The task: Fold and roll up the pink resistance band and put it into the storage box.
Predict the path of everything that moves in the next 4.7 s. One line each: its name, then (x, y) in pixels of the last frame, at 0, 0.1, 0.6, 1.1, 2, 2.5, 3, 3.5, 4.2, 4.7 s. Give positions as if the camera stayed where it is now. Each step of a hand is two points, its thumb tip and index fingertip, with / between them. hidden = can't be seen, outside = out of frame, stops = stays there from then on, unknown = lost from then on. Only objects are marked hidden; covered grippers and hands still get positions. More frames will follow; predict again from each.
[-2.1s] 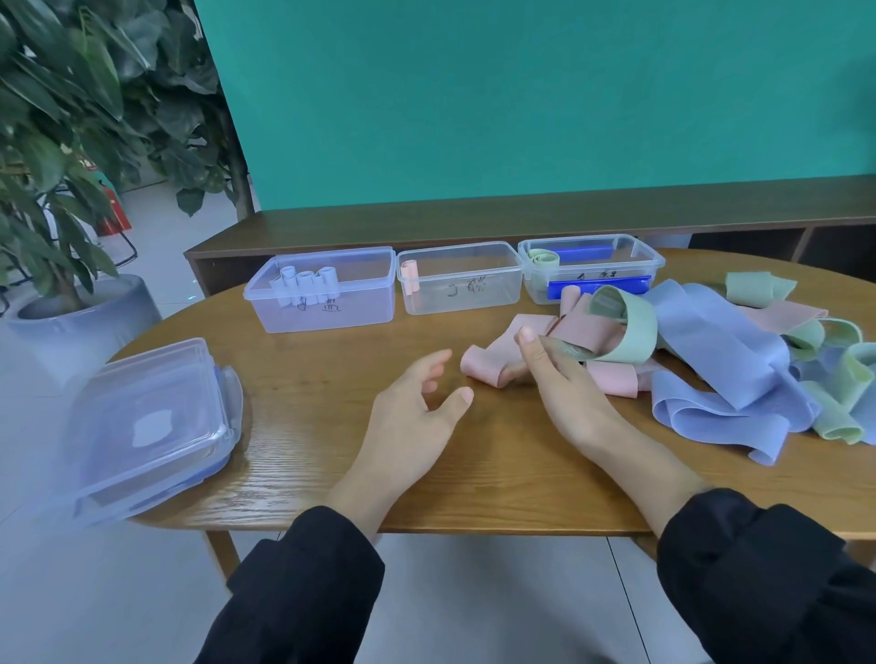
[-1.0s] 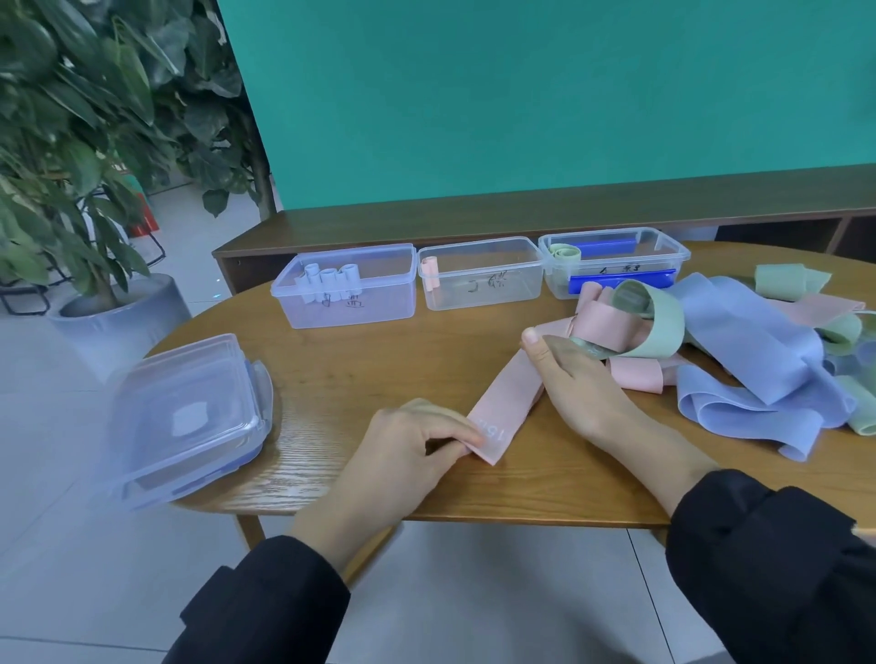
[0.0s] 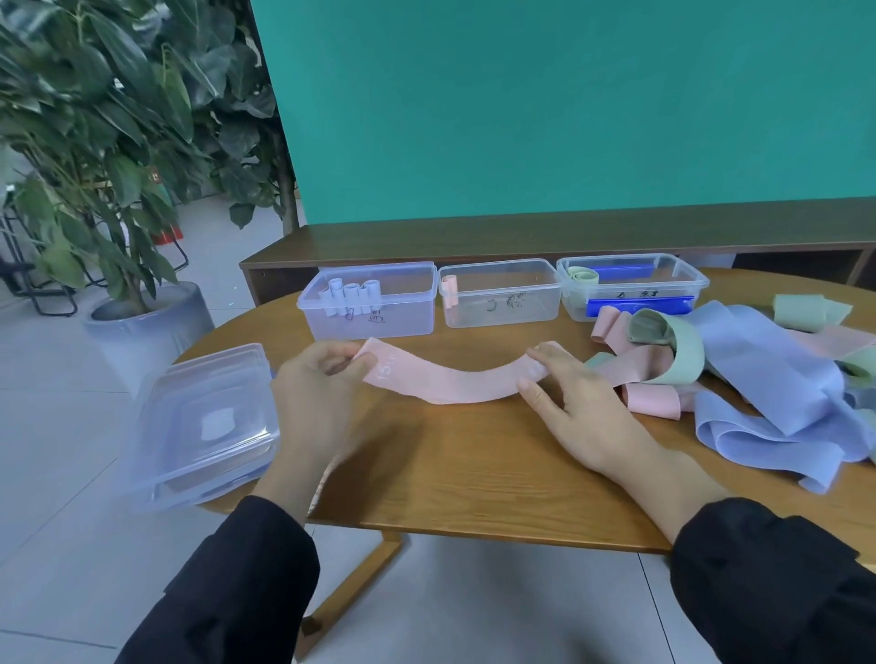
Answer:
pink resistance band: (463, 386) (459, 392) (466, 371) (477, 369) (475, 386) (478, 412) (478, 418) (471, 419) (470, 408) (531, 400)
left hand: (369, 354)/(360, 348) (372, 345)/(367, 341) (391, 304)/(394, 299) (408, 304)/(410, 299) (435, 317)/(427, 309) (436, 358)/(445, 352) (480, 473)/(487, 457) (468, 457)/(464, 439) (475, 466)/(478, 462) (484, 163)/(486, 168)
right hand: (522, 380)/(525, 347) (524, 381)/(525, 345) (561, 429)/(534, 374) (567, 405)/(563, 364) (504, 469)/(507, 471) (482, 510)/(480, 478) (512, 518)/(506, 475) (491, 517)/(479, 435) (488, 485)/(479, 446) (521, 176)/(512, 188)

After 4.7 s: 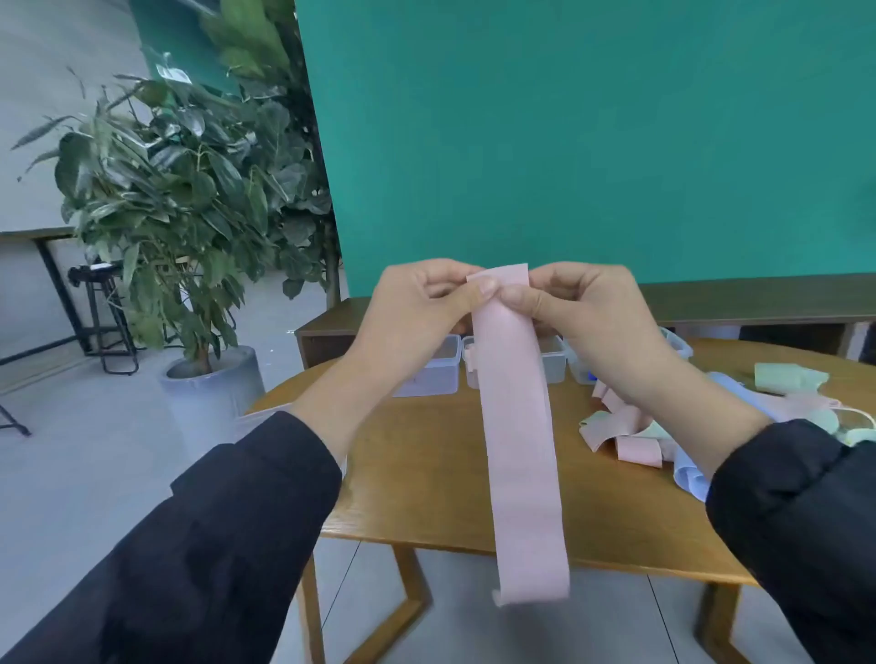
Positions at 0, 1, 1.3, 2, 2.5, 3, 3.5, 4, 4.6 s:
pink resistance band: (519, 431) (494, 417) (490, 354) (507, 368) (499, 386) (495, 367) (475, 364) (470, 347) (463, 352)
left hand: (486, 285)/(488, 285) (476, 267)/(474, 274) (473, 264)/(470, 271) (480, 258)/(475, 266) (468, 254)/(464, 264) (461, 257)/(459, 267) (466, 276)/(465, 278) (448, 249)/(452, 252) (428, 251)/(433, 257)
right hand: (507, 293)/(504, 298) (492, 315)/(515, 299) (497, 317)/(508, 320) (503, 309)/(524, 309) (505, 319)/(511, 308) (509, 310)/(517, 321) (464, 380)/(469, 379) (466, 414)/(452, 404) (463, 418)/(480, 429)

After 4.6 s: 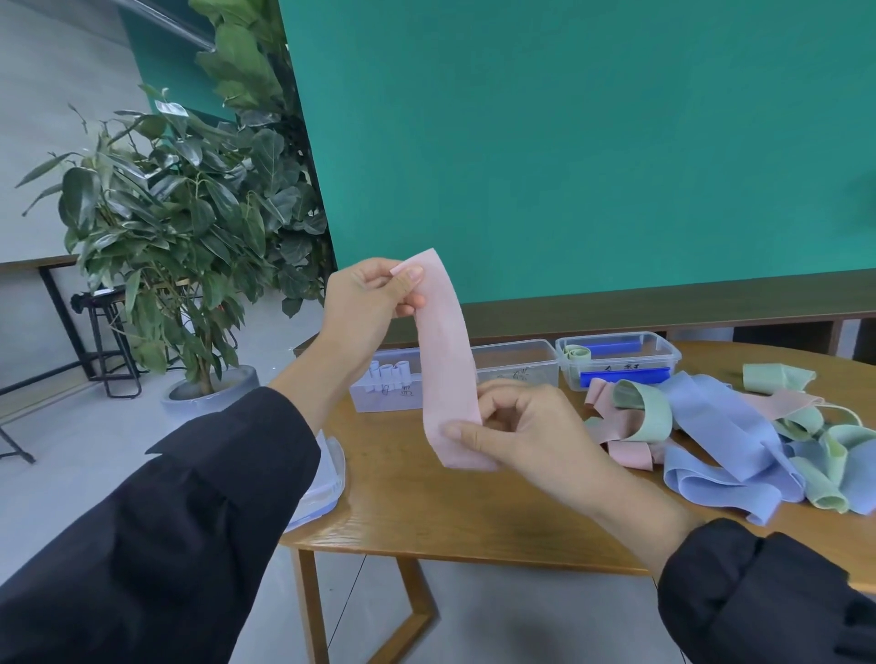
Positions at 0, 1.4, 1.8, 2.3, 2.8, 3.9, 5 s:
pink resistance band: (449, 367) (458, 361) (425, 378) (458, 329) (477, 383) (498, 464) (497, 469)
left hand: (414, 272)/(418, 278) (388, 282)/(395, 281) (418, 284)/(419, 286) (444, 264)/(444, 267) (469, 355)/(470, 359) (504, 538)/(498, 511) (497, 529)/(489, 537)
right hand: (450, 430)/(467, 441) (527, 366)/(531, 393) (518, 367)/(521, 379) (513, 346)/(503, 390) (523, 338)/(488, 380) (521, 472)/(514, 468) (523, 535)/(531, 542)

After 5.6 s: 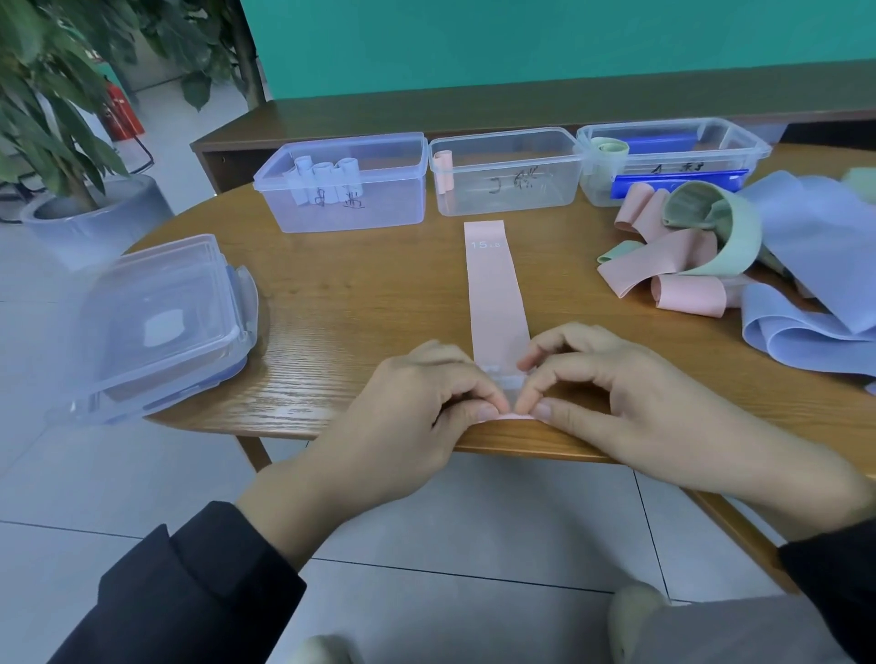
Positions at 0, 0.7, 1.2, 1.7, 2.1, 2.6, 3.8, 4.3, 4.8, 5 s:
pink resistance band: (498, 318) (498, 315) (499, 310) (500, 310) (498, 305) (498, 297) (496, 290) (495, 284) (494, 277) (494, 274)
left hand: (486, 404)/(501, 412) (497, 395)/(490, 396) (484, 395)/(508, 385) (505, 410)/(494, 370) (498, 403)/(496, 367) (491, 389)/(497, 352) (457, 372)/(495, 342) (443, 366)/(499, 327) (448, 353)/(502, 317) (454, 346)/(493, 323)
right hand: (534, 417)/(520, 423) (519, 401)/(535, 399) (518, 390)/(534, 386) (528, 365)/(535, 368) (535, 403)/(516, 387) (533, 393)/(510, 355) (518, 359)/(497, 315) (528, 359)/(499, 322) (517, 341)/(499, 293) (524, 333)/(502, 297)

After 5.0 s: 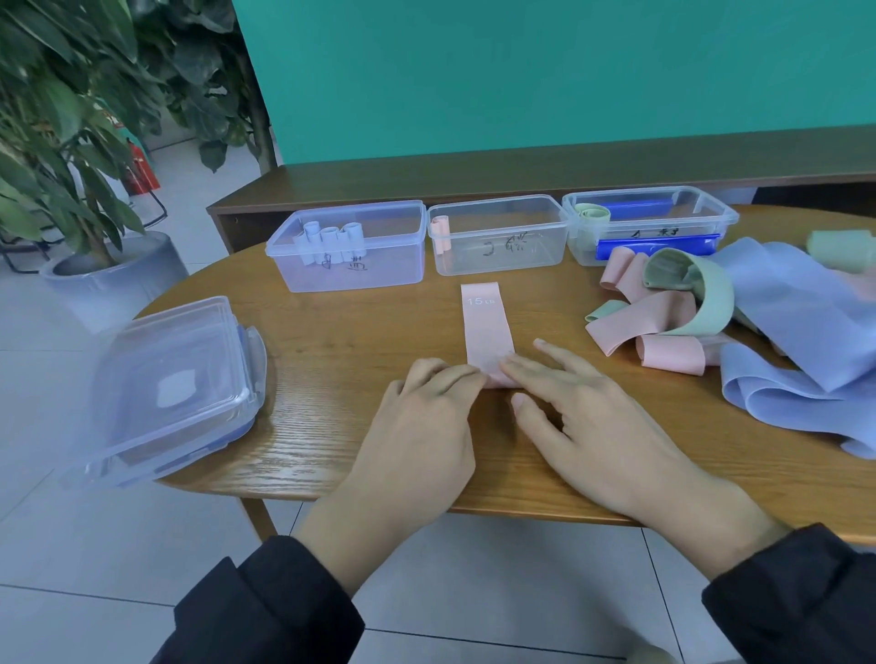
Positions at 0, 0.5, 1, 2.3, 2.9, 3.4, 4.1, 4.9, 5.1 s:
pink resistance band: (487, 338) (486, 331) (488, 324) (488, 308) (485, 299) (484, 289) (484, 283) (482, 279) (476, 274)
left hand: (450, 408)/(488, 383) (462, 396)/(493, 362) (458, 378)/(502, 348) (477, 327)/(487, 304) (472, 319)/(483, 291) (480, 315)/(488, 285) (475, 295)/(483, 271) (476, 286)/(467, 253) (467, 278)/(467, 258)
right hand: (517, 395)/(495, 359) (513, 388)/(494, 340) (514, 381)/(489, 334) (507, 340)/(489, 303) (501, 325)/(487, 292) (498, 318)/(482, 283) (494, 300)/(480, 276) (495, 283)/(484, 281) (489, 275)/(473, 269)

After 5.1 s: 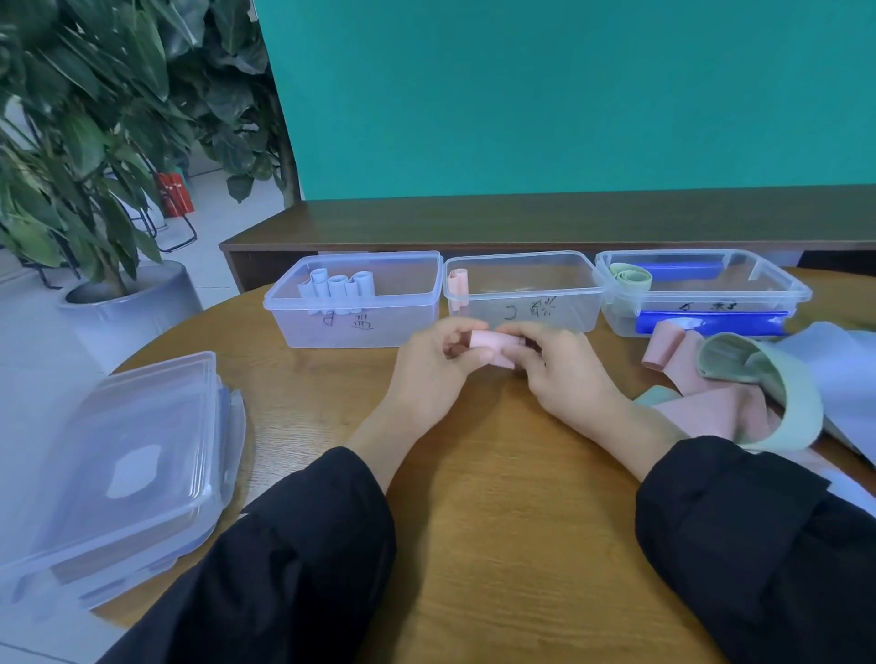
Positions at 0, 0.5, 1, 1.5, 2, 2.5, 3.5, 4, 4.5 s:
pink resistance band: (495, 345) (480, 334) (488, 316) (464, 313) (490, 321) (498, 249) (475, 283) stops
left hand: (485, 349)/(486, 326) (467, 329)/(472, 319) (482, 320)/(494, 327) (471, 324)/(461, 327) (494, 346)/(480, 332) (470, 316)/(452, 291) (473, 321)/(454, 297) (474, 326)/(457, 302) (475, 328)/(458, 301)
right hand: (510, 347)/(492, 338) (487, 338)/(486, 324) (490, 326)/(499, 316) (472, 340)/(470, 324) (489, 324)/(487, 308) (503, 237)/(509, 245) (477, 277)/(484, 272) (481, 286)/(488, 272) (485, 285)/(492, 272)

